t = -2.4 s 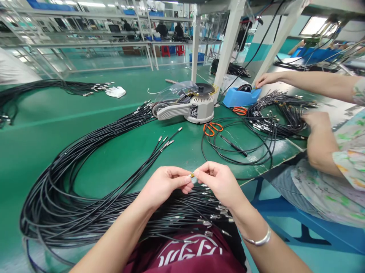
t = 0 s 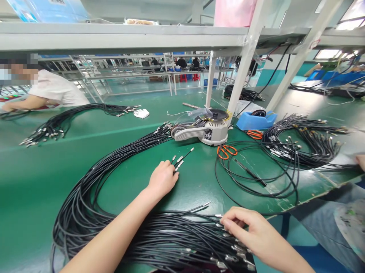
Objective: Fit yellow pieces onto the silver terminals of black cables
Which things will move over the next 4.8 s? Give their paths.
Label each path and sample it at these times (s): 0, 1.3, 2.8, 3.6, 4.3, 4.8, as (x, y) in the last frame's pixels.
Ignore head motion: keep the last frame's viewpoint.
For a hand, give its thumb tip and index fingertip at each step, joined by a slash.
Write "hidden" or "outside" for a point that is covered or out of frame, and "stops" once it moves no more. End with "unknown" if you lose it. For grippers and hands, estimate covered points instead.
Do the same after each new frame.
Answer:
black cable with silver terminals: (216, 217) (182, 196) (118, 217) (111, 205) (111, 218) (108, 220)
left hand: (175, 171)/(176, 176) (119, 229)/(124, 229) (91, 240)/(101, 231) (54, 230)/(70, 224) (73, 219)/(75, 220) (54, 218)/(52, 217)

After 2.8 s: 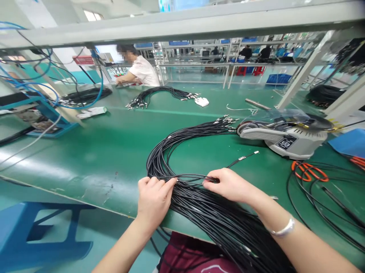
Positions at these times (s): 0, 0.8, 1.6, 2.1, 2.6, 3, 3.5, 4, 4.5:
black cable with silver terminals: (191, 177) (186, 165) (186, 175) (181, 175) hidden hidden hidden hidden hidden
black cable with silver terminals: hidden hidden hidden hidden (221, 181) (262, 180) (279, 176) (286, 179) (276, 175)
left hand: (173, 182)/(177, 180) (150, 164)/(156, 165) (160, 163)/(160, 164) (151, 156)/(149, 155) (214, 181)/(215, 180) (251, 186)/(248, 184) (280, 176)/(277, 179) (280, 181)/(279, 185) (275, 177)/(278, 178)
right hand: (207, 183)/(210, 189) (216, 188)/(224, 190) (215, 200)/(217, 204) (219, 190)/(218, 193) (233, 185)/(225, 174) (307, 204)/(296, 200) (319, 199)/(305, 191) (306, 179)/(300, 182) (309, 114)/(295, 120)

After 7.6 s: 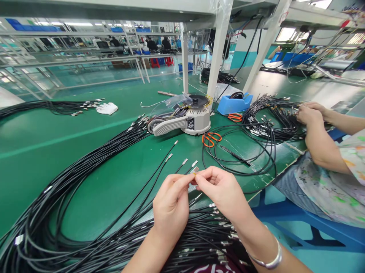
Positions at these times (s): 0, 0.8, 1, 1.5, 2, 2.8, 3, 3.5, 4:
black cable with silver terminals: (193, 174) (187, 177) (189, 175) (189, 176) (190, 177) (197, 186) (200, 183) (212, 193) (205, 193)
small yellow tape piece: (194, 174) (191, 174) (191, 173) (191, 174) (191, 174) (199, 183) (202, 180) (208, 184) (213, 188)
left hand: (185, 184)/(197, 178) (189, 180)/(190, 175) (189, 179)/(190, 181) (190, 178)/(192, 184) (191, 179)/(195, 188) (199, 189)/(200, 202) (201, 185)/(201, 193) (212, 195)/(214, 209) (184, 173)/(183, 175)
right hand: (195, 177)/(196, 182) (193, 176)/(195, 181) (194, 177)/(196, 181) (194, 178)/(196, 181) (194, 177)/(194, 179) (209, 174)/(197, 177) (209, 177)/(207, 176) (213, 192)/(215, 197) (217, 185)/(217, 188)

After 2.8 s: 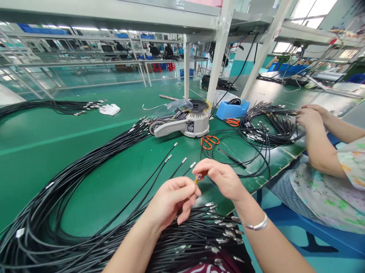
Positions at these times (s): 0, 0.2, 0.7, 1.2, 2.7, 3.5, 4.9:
black cable with silver terminals: (195, 183) (198, 181) (209, 192) (202, 192) (206, 193) (206, 193) (202, 192)
small yellow tape piece: (197, 180) (200, 179) (205, 183) (210, 187) (210, 192) (209, 191) (207, 189)
left hand: (196, 185)/(197, 198) (198, 183)/(199, 191) (208, 193)/(210, 206) (183, 172)/(182, 174) (209, 196)/(205, 190) (207, 195)/(205, 192) (205, 196)/(206, 188)
right hand: (206, 172)/(195, 175) (206, 176)/(204, 175) (210, 191)/(212, 195) (214, 184)/(214, 187) (212, 185)/(215, 193) (209, 183)/(213, 191) (211, 187)/(213, 192)

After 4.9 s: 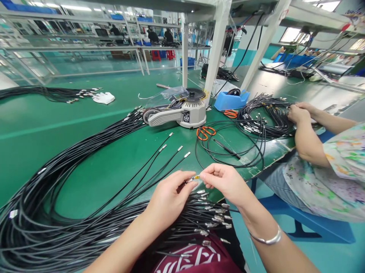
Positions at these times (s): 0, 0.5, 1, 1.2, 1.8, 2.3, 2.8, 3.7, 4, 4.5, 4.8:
black cable with silver terminals: (192, 180) (193, 182) (194, 184) (196, 185) (199, 186) (199, 188) (200, 190) (221, 185) hidden hidden hidden
black cable with silver terminals: (185, 157) (185, 157) (185, 157) (185, 157) (185, 157) (185, 157) (185, 157) (186, 156) (190, 159) (179, 154) (176, 155)
left hand: (195, 183)/(197, 177) (194, 186)/(194, 193) (200, 187)/(196, 194) (200, 189)/(199, 195) (201, 188)/(199, 198) (199, 189)/(197, 201) (198, 188)/(195, 203) (186, 157)/(186, 159) (190, 163)/(190, 165) (179, 161)/(183, 160) (177, 160)/(179, 156)
right hand: (201, 175)/(203, 180) (199, 175)/(203, 182) (200, 179)/(204, 185) (201, 181)/(205, 187) (204, 184)/(206, 188) (203, 186)/(205, 191) (204, 187)/(203, 191) (224, 179)/(221, 187) (190, 155)/(192, 160) (201, 89)/(197, 102) (199, 96)/(197, 98)

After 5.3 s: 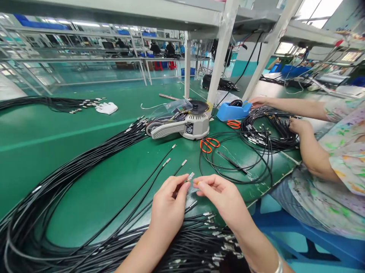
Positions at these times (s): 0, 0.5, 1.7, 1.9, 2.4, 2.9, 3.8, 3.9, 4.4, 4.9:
black cable with silver terminals: (189, 178) (191, 181) (188, 180) (189, 182) (190, 184) (198, 221) (200, 198) (199, 201) (209, 205) (211, 207)
small yellow tape piece: (196, 183) (193, 183) (189, 180) (190, 180) (191, 181) (198, 218) (206, 196) (207, 198) (213, 201) (214, 203)
left hand: (188, 184)/(191, 178) (186, 190)/(193, 191) (185, 184)/(188, 186) (187, 184)/(188, 188) (190, 185)/(190, 196) (199, 221)/(193, 232) (196, 202)/(201, 185) (196, 208)/(194, 186) (206, 207)/(209, 213) (209, 207)/(211, 215)
right hand: (199, 185)/(198, 188) (193, 183)/(195, 189) (192, 184)/(192, 185) (192, 182)/(192, 185) (193, 183)/(192, 186) (202, 215)/(198, 215) (209, 194)/(210, 201) (211, 196)/(211, 201) (218, 199)/(217, 206) (218, 200)/(219, 207)

